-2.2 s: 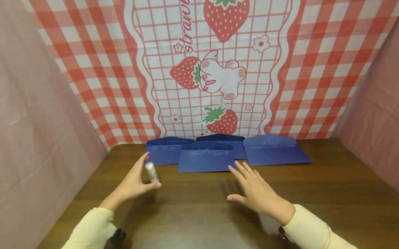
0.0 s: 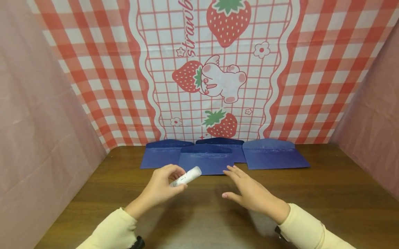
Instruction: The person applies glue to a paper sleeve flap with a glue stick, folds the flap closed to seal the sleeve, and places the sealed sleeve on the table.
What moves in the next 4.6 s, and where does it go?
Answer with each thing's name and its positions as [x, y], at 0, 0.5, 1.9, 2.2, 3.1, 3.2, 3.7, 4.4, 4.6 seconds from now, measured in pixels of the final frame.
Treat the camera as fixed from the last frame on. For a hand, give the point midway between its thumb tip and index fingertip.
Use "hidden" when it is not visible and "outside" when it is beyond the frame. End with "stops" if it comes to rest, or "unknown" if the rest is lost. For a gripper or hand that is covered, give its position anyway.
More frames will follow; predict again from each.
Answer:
white glue stick: [186, 178] [194, 182] [202, 192] [203, 197] [206, 195] [206, 194] [206, 190] [202, 201] [202, 198]
translucent glue stick cap: [196, 172] [205, 177] [217, 186] [217, 190] [220, 189] [220, 188] [219, 187] [217, 195] [218, 192]
left hand: [189, 181] [196, 184] [207, 193] [208, 197] [210, 196] [210, 196] [207, 190] [205, 200] [204, 199]
right hand: [227, 182] [219, 178] [215, 187] [215, 189] [219, 189] [219, 189] [219, 188] [218, 194] [219, 194]

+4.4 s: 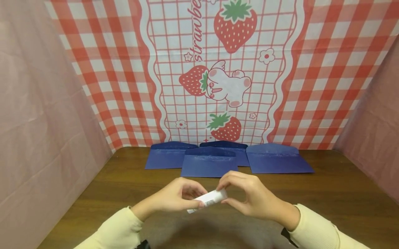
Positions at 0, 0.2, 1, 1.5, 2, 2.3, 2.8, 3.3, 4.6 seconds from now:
white glue stick: [206, 201] [206, 198] [203, 206] [206, 203] [208, 201] [210, 197] [200, 193] [194, 192] [196, 196]
translucent glue stick cap: [222, 195] [222, 193] [217, 201] [220, 199] [223, 198] [224, 197] [242, 182] [276, 185] hidden
left hand: [209, 201] [209, 200] [209, 206] [210, 205] [207, 201] [206, 196] [200, 192] [195, 193] [197, 197]
right hand: [223, 195] [223, 194] [219, 198] [221, 198] [221, 200] [226, 197] [244, 181] [275, 185] [253, 191]

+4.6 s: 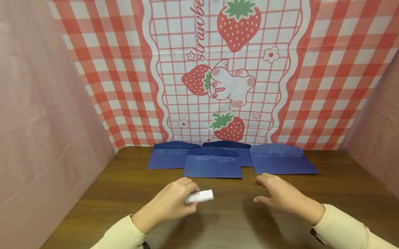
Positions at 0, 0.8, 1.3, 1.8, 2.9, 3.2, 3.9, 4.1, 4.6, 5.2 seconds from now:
white glue stick: [198, 197] [212, 200] [216, 189] [218, 192] [219, 190] [219, 196] [223, 194] [224, 197] stops
left hand: [200, 198] [213, 200] [208, 191] [208, 191] [209, 188] [211, 195] [215, 192] [216, 199] [218, 196] [213, 195]
right hand: [256, 193] [219, 199] [226, 188] [225, 193] [225, 191] [224, 197] [230, 194] [230, 197] [232, 199] [229, 200]

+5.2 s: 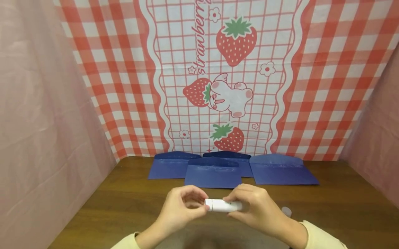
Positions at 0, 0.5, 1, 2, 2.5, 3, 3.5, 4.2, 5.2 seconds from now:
white glue stick: [223, 205] [225, 211] [226, 205] [224, 209] [235, 193] [237, 191] [238, 195] [232, 195] [219, 199]
blue paper sleeve with flap: [213, 174] [213, 174] [213, 174] [213, 174] [213, 174] [213, 174] [211, 173] [211, 194] [221, 228]
left hand: [212, 202] [214, 206] [214, 192] [219, 186] [192, 160] [194, 160] [196, 161] [194, 176] [196, 209]
right hand: [229, 207] [229, 213] [228, 206] [225, 208] [236, 193] [237, 191] [238, 192] [234, 192] [220, 197]

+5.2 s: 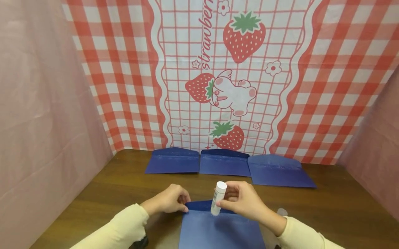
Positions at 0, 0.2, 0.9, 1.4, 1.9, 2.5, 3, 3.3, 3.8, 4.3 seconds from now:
white glue stick: [218, 199] [207, 199] [195, 199] [193, 203] [197, 202] [217, 203] [238, 205] [248, 206] [246, 200] [196, 202]
right hand: [219, 196] [209, 197] [198, 197] [194, 201] [198, 202] [218, 203] [238, 204] [249, 205] [245, 200] [198, 202]

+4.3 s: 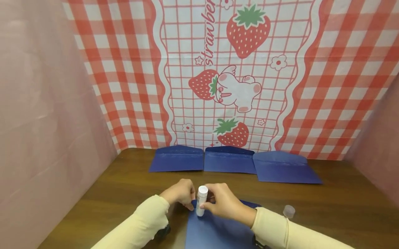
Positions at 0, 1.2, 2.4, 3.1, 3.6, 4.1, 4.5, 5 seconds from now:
white glue stick: [201, 201] [238, 200] [215, 201] [212, 202] [235, 203] [252, 203] [258, 202] [229, 195]
right hand: [203, 200] [239, 200] [217, 201] [213, 201] [236, 202] [252, 202] [260, 202] [232, 196]

